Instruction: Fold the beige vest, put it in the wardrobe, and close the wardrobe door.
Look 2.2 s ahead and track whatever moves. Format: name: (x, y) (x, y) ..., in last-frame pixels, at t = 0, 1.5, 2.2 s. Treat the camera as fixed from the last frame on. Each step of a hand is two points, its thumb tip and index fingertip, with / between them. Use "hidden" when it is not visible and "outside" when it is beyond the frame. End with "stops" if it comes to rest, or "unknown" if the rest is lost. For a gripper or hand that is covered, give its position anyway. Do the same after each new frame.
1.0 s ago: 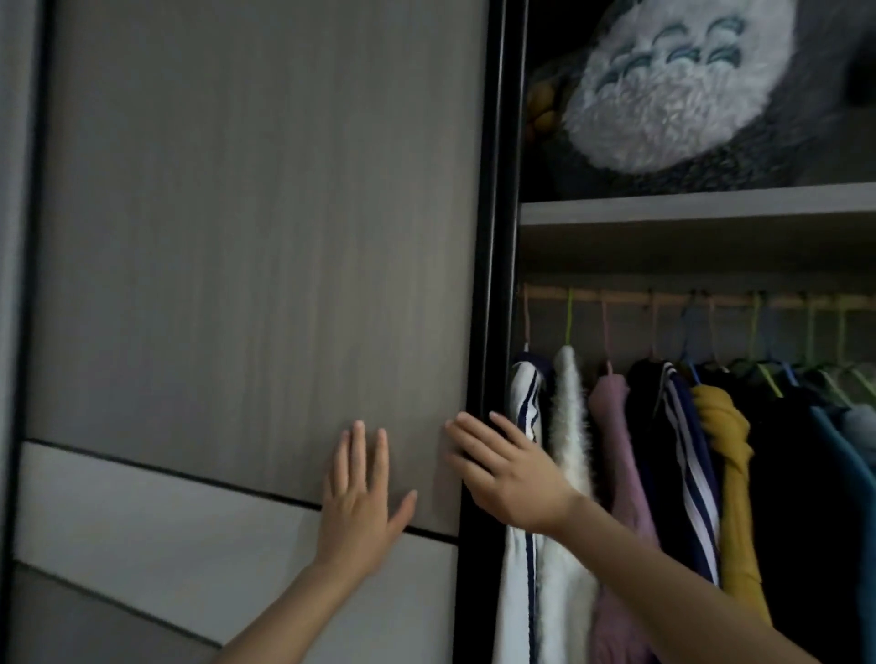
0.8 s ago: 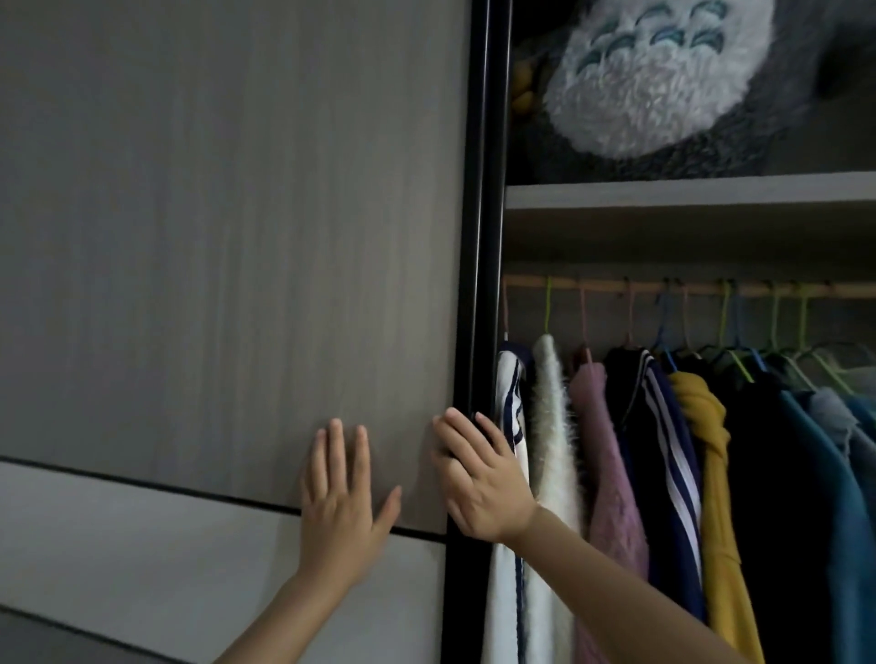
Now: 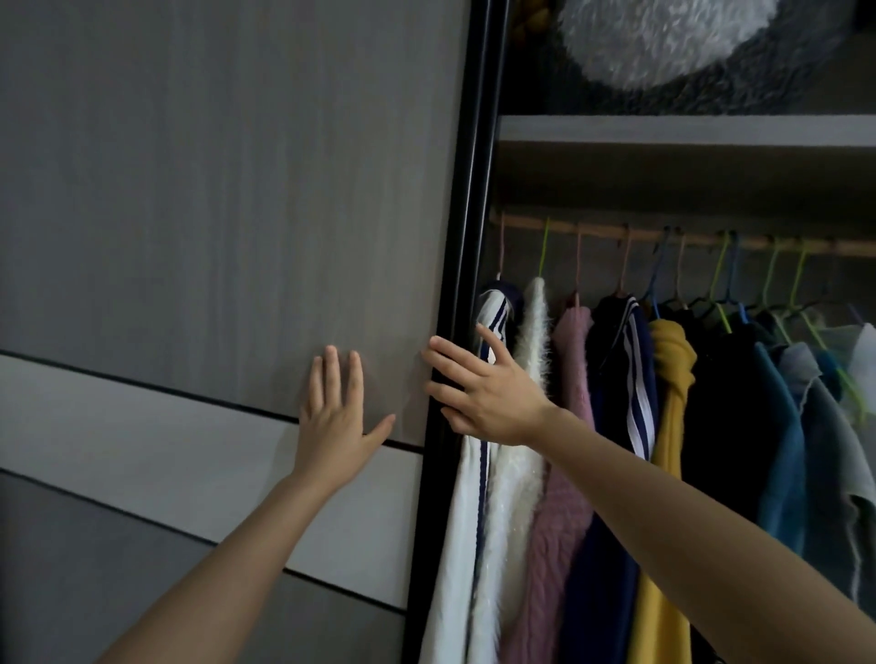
gray wood-grain sliding wardrobe door: (219, 274) (568, 288) (764, 296)
left hand: (391, 409)/(346, 346) (578, 546)/(598, 446) (760, 638)/(792, 452)
right hand: (444, 400)/(436, 382) outside outside

